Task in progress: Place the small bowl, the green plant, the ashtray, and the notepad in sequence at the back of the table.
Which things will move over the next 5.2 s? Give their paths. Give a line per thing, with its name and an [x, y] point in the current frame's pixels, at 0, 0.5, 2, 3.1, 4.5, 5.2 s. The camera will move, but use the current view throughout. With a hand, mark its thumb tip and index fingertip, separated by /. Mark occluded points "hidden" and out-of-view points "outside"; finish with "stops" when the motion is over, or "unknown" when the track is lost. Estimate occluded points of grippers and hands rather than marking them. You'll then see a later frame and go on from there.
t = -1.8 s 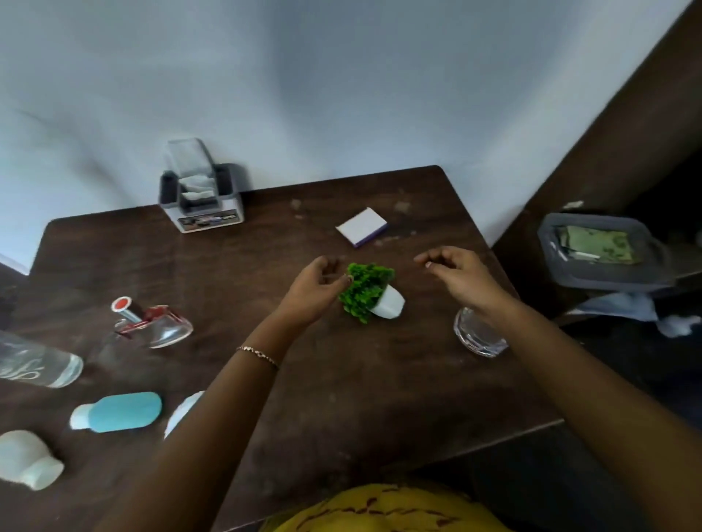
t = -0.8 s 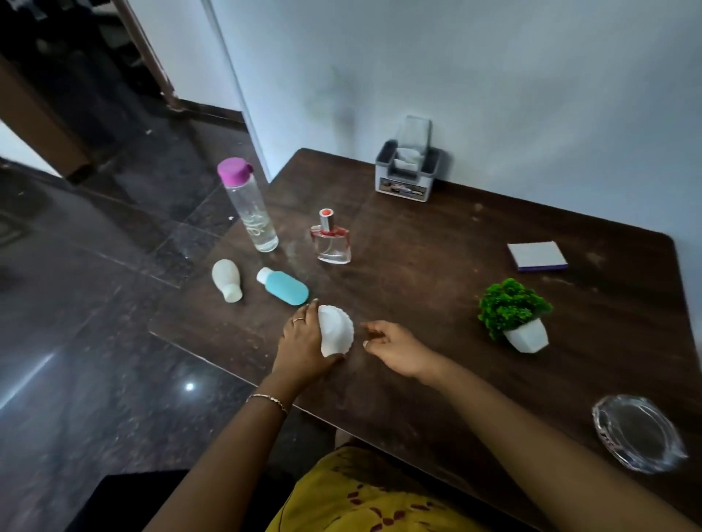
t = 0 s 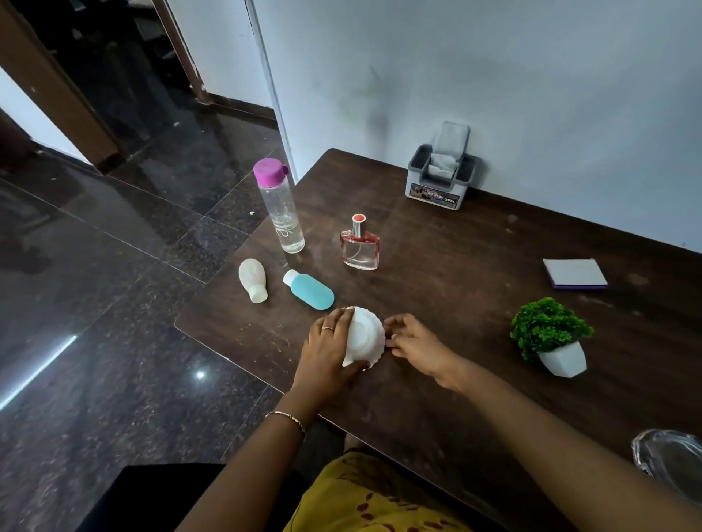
small white scalloped bowl: [363, 336] [379, 306] [504, 206] stops
green plant in white pot: [552, 335] [552, 335] [552, 335] [552, 335] [531, 238] [514, 178]
left hand: [368, 359]/[350, 306] [365, 308]/[373, 295] [489, 194]/[489, 199] [553, 291]/[516, 283] [518, 255]/[508, 233] [506, 192]/[490, 174]
right hand: [394, 340]/[383, 327] [395, 292]/[393, 283] [529, 211]/[527, 210] [582, 319]/[595, 303] [517, 261]/[550, 231] [508, 195]/[529, 178]

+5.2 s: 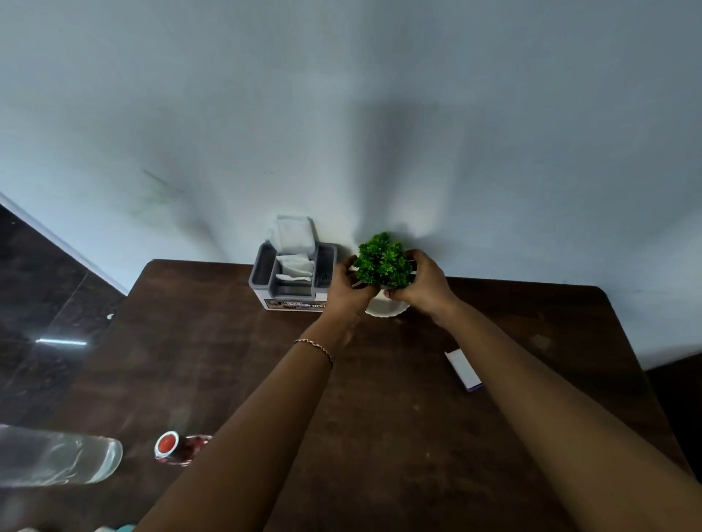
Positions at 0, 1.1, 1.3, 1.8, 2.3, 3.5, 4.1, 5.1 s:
green plant in white pot: [383, 263] [385, 278] stops
clear glass ashtray: outside outside outside outside outside [558, 512] [470, 309] [458, 303]
left hand: [379, 287]/[356, 263] [445, 375]/[452, 361] [507, 489]/[534, 484] outside outside [475, 433]/[495, 452] [447, 322]/[443, 307] [443, 314]/[432, 301]
right hand: [382, 291]/[399, 259] [512, 397]/[535, 351] [581, 515]/[608, 475] outside outside [541, 434]/[527, 433] [488, 316]/[497, 302] [478, 309]/[483, 297]

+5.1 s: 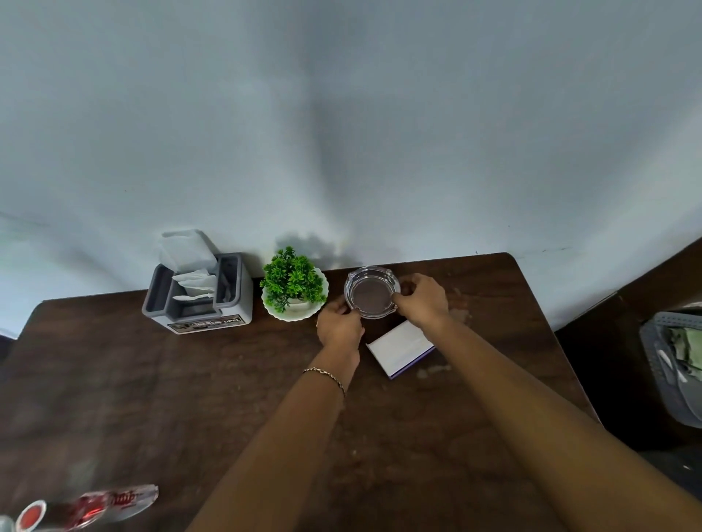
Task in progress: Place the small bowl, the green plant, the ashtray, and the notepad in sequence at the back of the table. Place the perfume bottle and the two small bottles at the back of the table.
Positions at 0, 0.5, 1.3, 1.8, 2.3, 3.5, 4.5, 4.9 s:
white notepad with purple edge: [400, 348] [400, 346] [459, 288] [452, 287] stops
red and clear glass perfume bottle: [99, 507] [99, 507] [99, 507] [99, 507] [99, 507] [99, 507] [88, 518] [101, 512]
left hand: [360, 307]/[350, 295] [385, 357]/[369, 346] [455, 309]/[434, 277] [456, 310]/[434, 280] [464, 313]/[437, 290] outside outside outside/[54, 506]
right hand: [393, 296]/[398, 282] [424, 349]/[430, 323] [488, 293]/[486, 278] [475, 295]/[481, 280] [474, 297]/[481, 280] outside outside/[79, 502] outside/[101, 479]

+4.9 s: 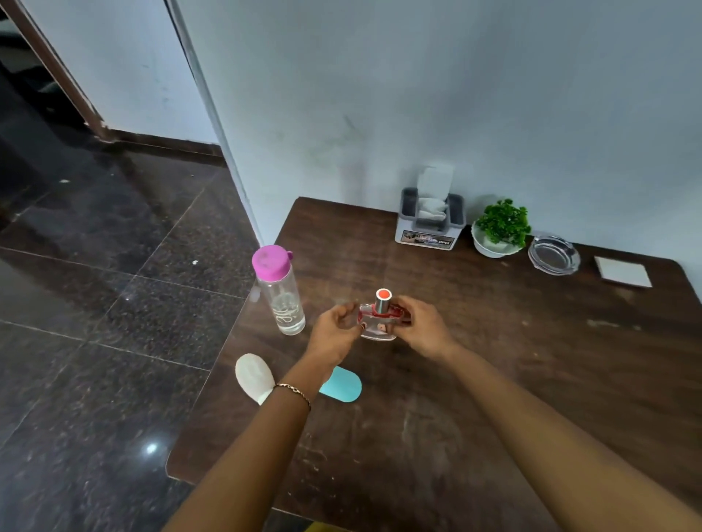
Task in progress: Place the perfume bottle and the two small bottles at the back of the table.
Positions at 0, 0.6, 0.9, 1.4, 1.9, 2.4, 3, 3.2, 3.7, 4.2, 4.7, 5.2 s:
small teal bottle with white cap: [342, 384] [342, 384] [332, 380] [328, 381] [412, 343] [429, 199] [385, 193] [384, 197] stops
small beige squeeze bottle: [254, 377] [254, 377] [262, 381] [274, 379] [335, 328] [349, 209] [358, 200] stops
left hand: [365, 327]/[357, 306] [326, 349]/[320, 330] [244, 372]/[244, 361] [283, 381]/[256, 375] [342, 338]/[340, 315] [361, 211]/[338, 196] [361, 194]/[349, 186] [360, 197]/[351, 188] [360, 201]/[354, 189] [375, 196]/[343, 172] [359, 297]/[370, 284] [362, 329]/[364, 310]
right hand: [385, 328]/[386, 300] [374, 363]/[401, 326] [336, 385]/[343, 348] [332, 393]/[338, 365] [420, 356]/[413, 340] [433, 202]/[440, 188] [387, 184]/[389, 175] [387, 187]/[387, 180] [390, 192]/[388, 183] [394, 195]/[393, 165] [420, 299]/[394, 283] [385, 335]/[386, 311]

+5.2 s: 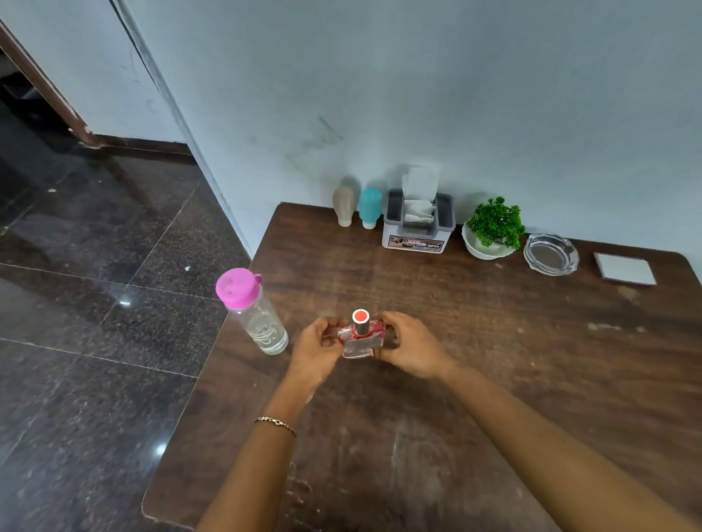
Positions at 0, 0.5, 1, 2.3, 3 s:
red and clear glass perfume bottle: [361, 338] [360, 337] [359, 257] [352, 215] [344, 224]
left hand: [346, 348]/[347, 326] [360, 358]/[352, 334] [354, 274]/[344, 257] [348, 237]/[338, 212] [307, 384]/[305, 352]
right hand: [369, 354]/[371, 327] [363, 346]/[361, 327] [356, 266]/[359, 253] [356, 216]/[364, 199] [310, 341]/[325, 276]

